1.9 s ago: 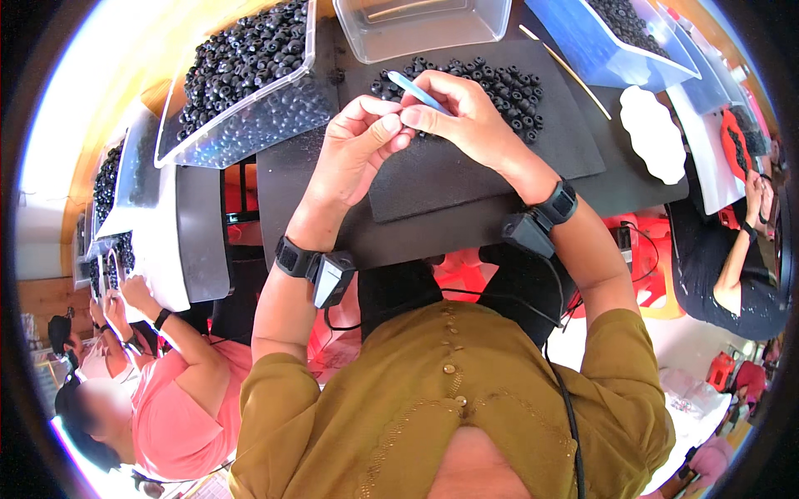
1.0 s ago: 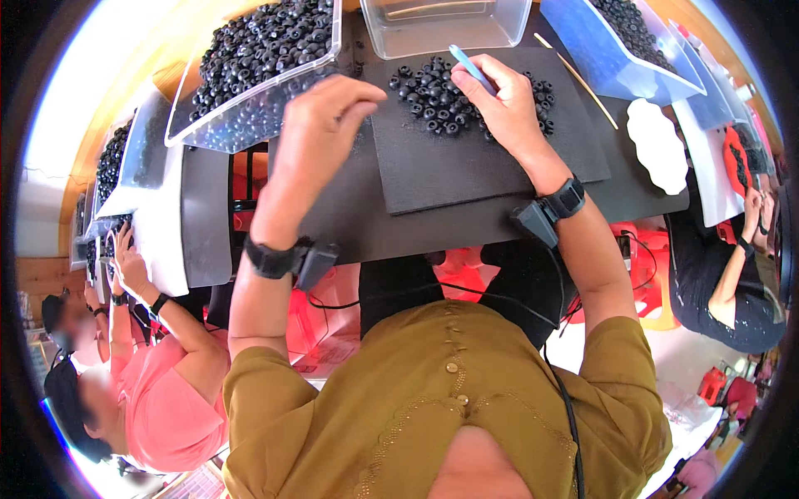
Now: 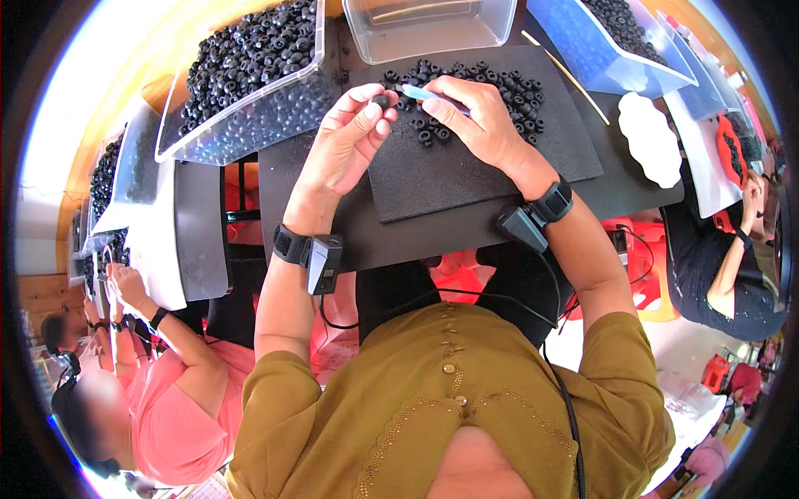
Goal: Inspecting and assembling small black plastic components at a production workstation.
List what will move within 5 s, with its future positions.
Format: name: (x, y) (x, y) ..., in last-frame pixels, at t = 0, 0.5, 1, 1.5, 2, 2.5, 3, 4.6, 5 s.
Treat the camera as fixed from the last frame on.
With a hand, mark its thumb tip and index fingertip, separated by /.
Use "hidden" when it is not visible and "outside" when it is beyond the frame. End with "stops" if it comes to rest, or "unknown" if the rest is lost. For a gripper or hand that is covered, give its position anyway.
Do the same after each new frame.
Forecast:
light blue trimming tool: (432, 97) (417, 112) (416, 112) (416, 108) (414, 109) (424, 102) (416, 109) (431, 97) (422, 96)
small black plastic cap: (380, 102) (378, 103) (379, 104) (377, 103) (379, 105) (380, 107) (378, 104) (403, 115) (385, 104)
left hand: (370, 108)/(379, 85) (363, 108)/(375, 91) (361, 109)/(375, 95) (360, 110)/(373, 95) (362, 111)/(374, 96) (364, 110)/(373, 99) (362, 107)/(371, 101) (383, 116)/(390, 110) (367, 111)/(378, 91)
right hand: (424, 105)/(425, 98) (415, 124)/(420, 107) (415, 122)/(422, 107) (416, 119)/(421, 104) (416, 120)/(421, 105) (420, 110)/(423, 99) (415, 121)/(420, 106) (415, 119)/(410, 110) (424, 102)/(420, 107)

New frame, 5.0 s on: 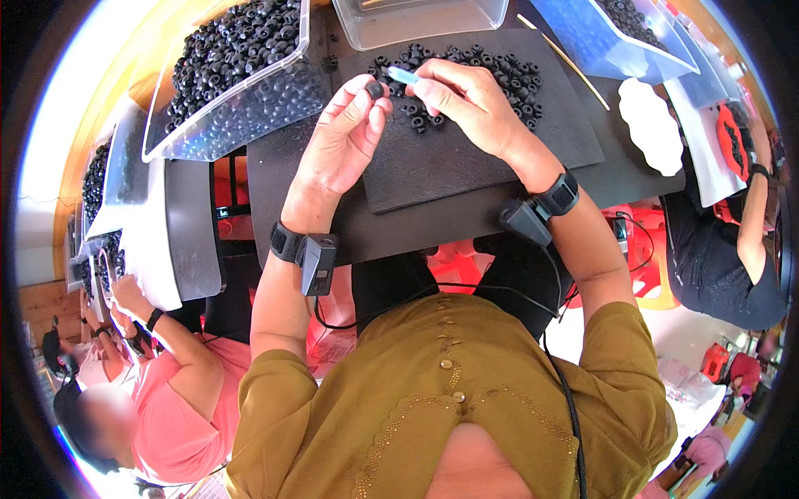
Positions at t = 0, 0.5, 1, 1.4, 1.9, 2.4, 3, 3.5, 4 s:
light blue trimming tool: (413, 80) (408, 96) (410, 91) (409, 92) (409, 95) (409, 98) (407, 96) (397, 93) (414, 64)
small black plastic cap: (375, 90) (369, 87) (369, 88) (363, 87) (369, 91) (368, 95) (366, 95) (357, 91) (369, 94)
left hand: (356, 98)/(367, 76) (356, 102)/(357, 79) (362, 98)/(357, 83) (348, 91)/(355, 78) (352, 93)/(359, 83) (352, 94)/(359, 91) (348, 98)/(355, 88) (340, 92)/(342, 88) (350, 97)/(355, 94)
right hand: (416, 86)/(411, 92) (405, 108)/(410, 97) (408, 101)/(416, 94) (408, 103)/(417, 95) (408, 106)/(418, 96) (409, 108)/(418, 100) (405, 106)/(416, 98) (398, 103)/(406, 98) (410, 74)/(406, 86)

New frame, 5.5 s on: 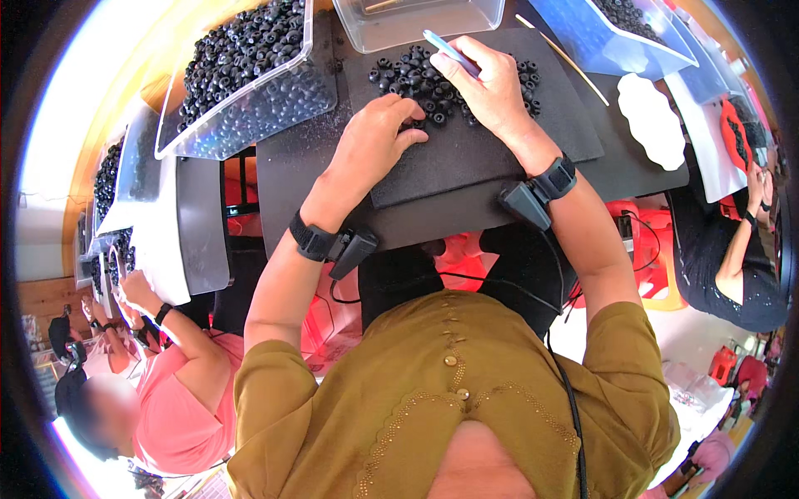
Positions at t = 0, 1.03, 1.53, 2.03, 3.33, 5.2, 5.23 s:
light blue trimming tool: (452, 54) (405, 100) (399, 99) (399, 99) (440, 66) (404, 102) (403, 102)
small black plastic cap: (417, 122) (356, 93) (363, 95) (363, 96) hidden hidden hidden
left hand: (415, 131)/(416, 112) (334, 95)/(353, 80) (343, 99)/(356, 83) (343, 99)/(355, 85) (286, 62)/(285, 55) (352, 105)/(355, 87) (352, 104)/(355, 87)
right hand: (433, 59)/(446, 55) (403, 111)/(406, 96) (402, 109)/(405, 94) (403, 108)/(408, 94) (415, 86)/(419, 78) (405, 111)/(409, 94) (405, 111)/(409, 94)

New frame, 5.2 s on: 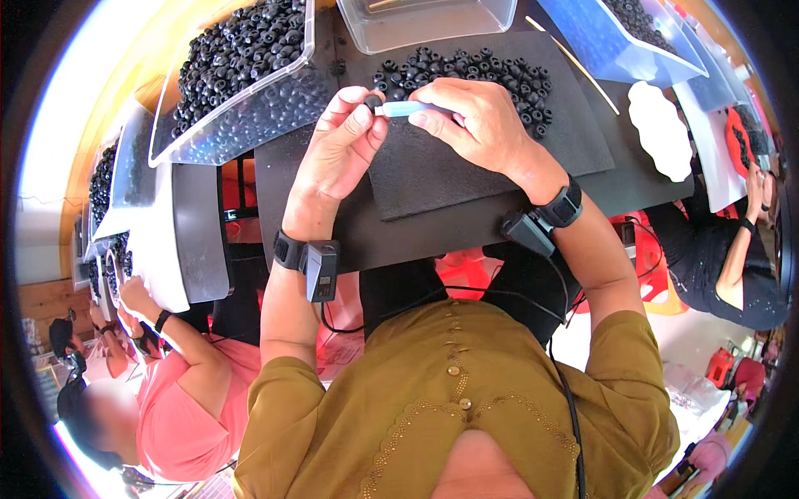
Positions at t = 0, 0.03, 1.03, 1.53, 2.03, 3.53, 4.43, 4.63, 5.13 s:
light blue trimming tool: (412, 110) (411, 110) (440, 54) (413, 92) (419, 96) (417, 81) (428, 94) (430, 91) (418, 107)
small black plastic cap: (373, 102) (373, 102) (375, 107) (396, 112) (373, 100) (385, 119) (405, 115) (400, 112) (371, 102)
left hand: (356, 112)/(360, 93) (356, 112)/(360, 93) (362, 113)/(362, 101) (389, 119)/(385, 107) (364, 110)/(359, 95) (376, 127)/(367, 112) (396, 123)/(391, 111) (385, 119)/(381, 103) (353, 108)/(357, 97)
right hand: (414, 120)/(417, 101) (414, 120)/(417, 101) (436, 70)/(437, 67) (399, 117)/(411, 115) (416, 107)/(415, 99) (422, 92)/(429, 88) (410, 120)/(417, 111) (411, 120)/(414, 106) (418, 117)/(419, 96)

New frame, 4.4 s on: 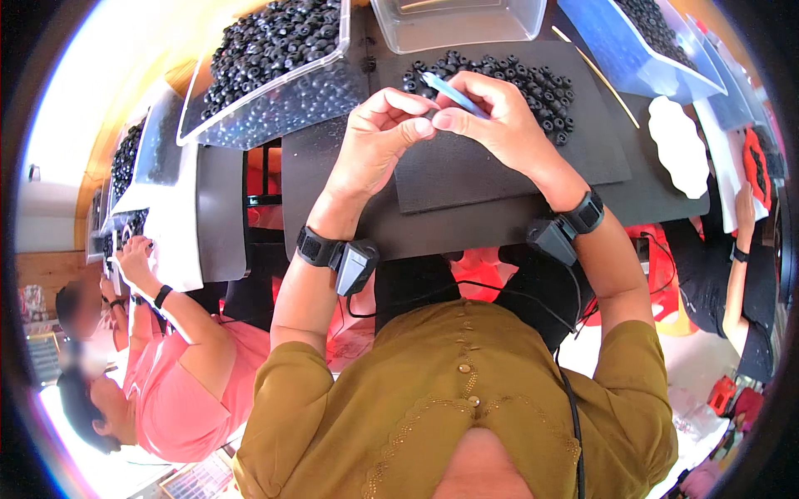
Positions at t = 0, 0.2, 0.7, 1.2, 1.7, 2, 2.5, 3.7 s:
light blue trimming tool: (454, 95) (456, 92) (445, 106) (441, 112) (494, 55) (489, 59) (471, 70) (455, 94)
small black plastic cap: (432, 114) (427, 110) (400, 99) (402, 106) (268, 44) hidden hidden hidden
left hand: (422, 121)/(419, 109) (412, 116)/(409, 100) (382, 103)/(386, 93) (384, 110)/(387, 99) (261, 58)/(256, 46) (303, 56)/(305, 40) (410, 97)/(407, 75) (404, 89)/(413, 76)
right hand: (436, 119)/(443, 111) (437, 118)/(441, 106) (444, 116)/(446, 96) (442, 120)/(444, 100) (483, 62)/(483, 56) (482, 64)/(485, 56) (473, 78)/(478, 67) (457, 104)/(461, 89)

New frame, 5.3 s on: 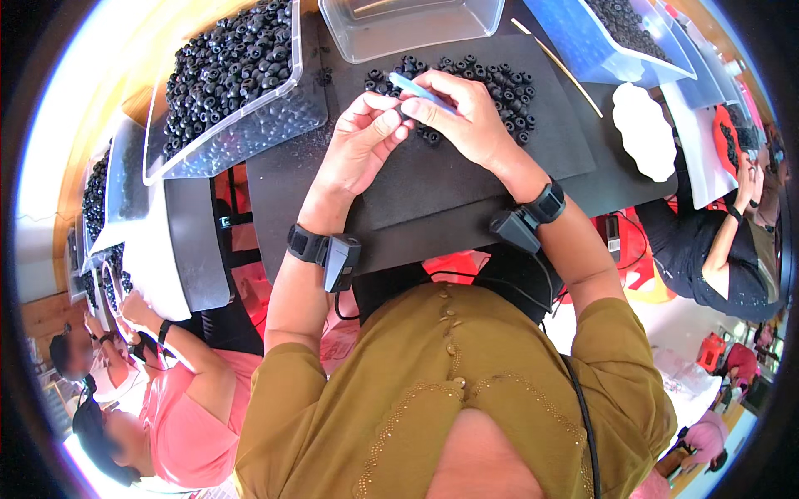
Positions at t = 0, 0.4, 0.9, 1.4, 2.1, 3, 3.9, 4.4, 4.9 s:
light blue trimming tool: (422, 92) (423, 98) (453, 74) (451, 71) (436, 85) (416, 105) (413, 105) (450, 59) (428, 95)
small black plastic cap: hidden hidden hidden hidden (384, 99) (381, 97) (378, 102) (387, 112) (367, 96)
left hand: (388, 115)/(392, 104) (383, 115)/(385, 105) (181, 69)/(172, 57) (440, 147)/(440, 132) (377, 101)/(386, 80) (364, 102)/(371, 89) (363, 104)/(370, 98) (375, 115)/(381, 109) (346, 97)/(346, 91)
right hand: (411, 96)/(408, 95) (406, 117)/(405, 97) (436, 83)/(442, 67) (441, 77)/(449, 64) (427, 95)/(433, 77) (416, 114)/(420, 100) (418, 112)/(419, 99) (446, 67)/(441, 69) (412, 115)/(413, 98)

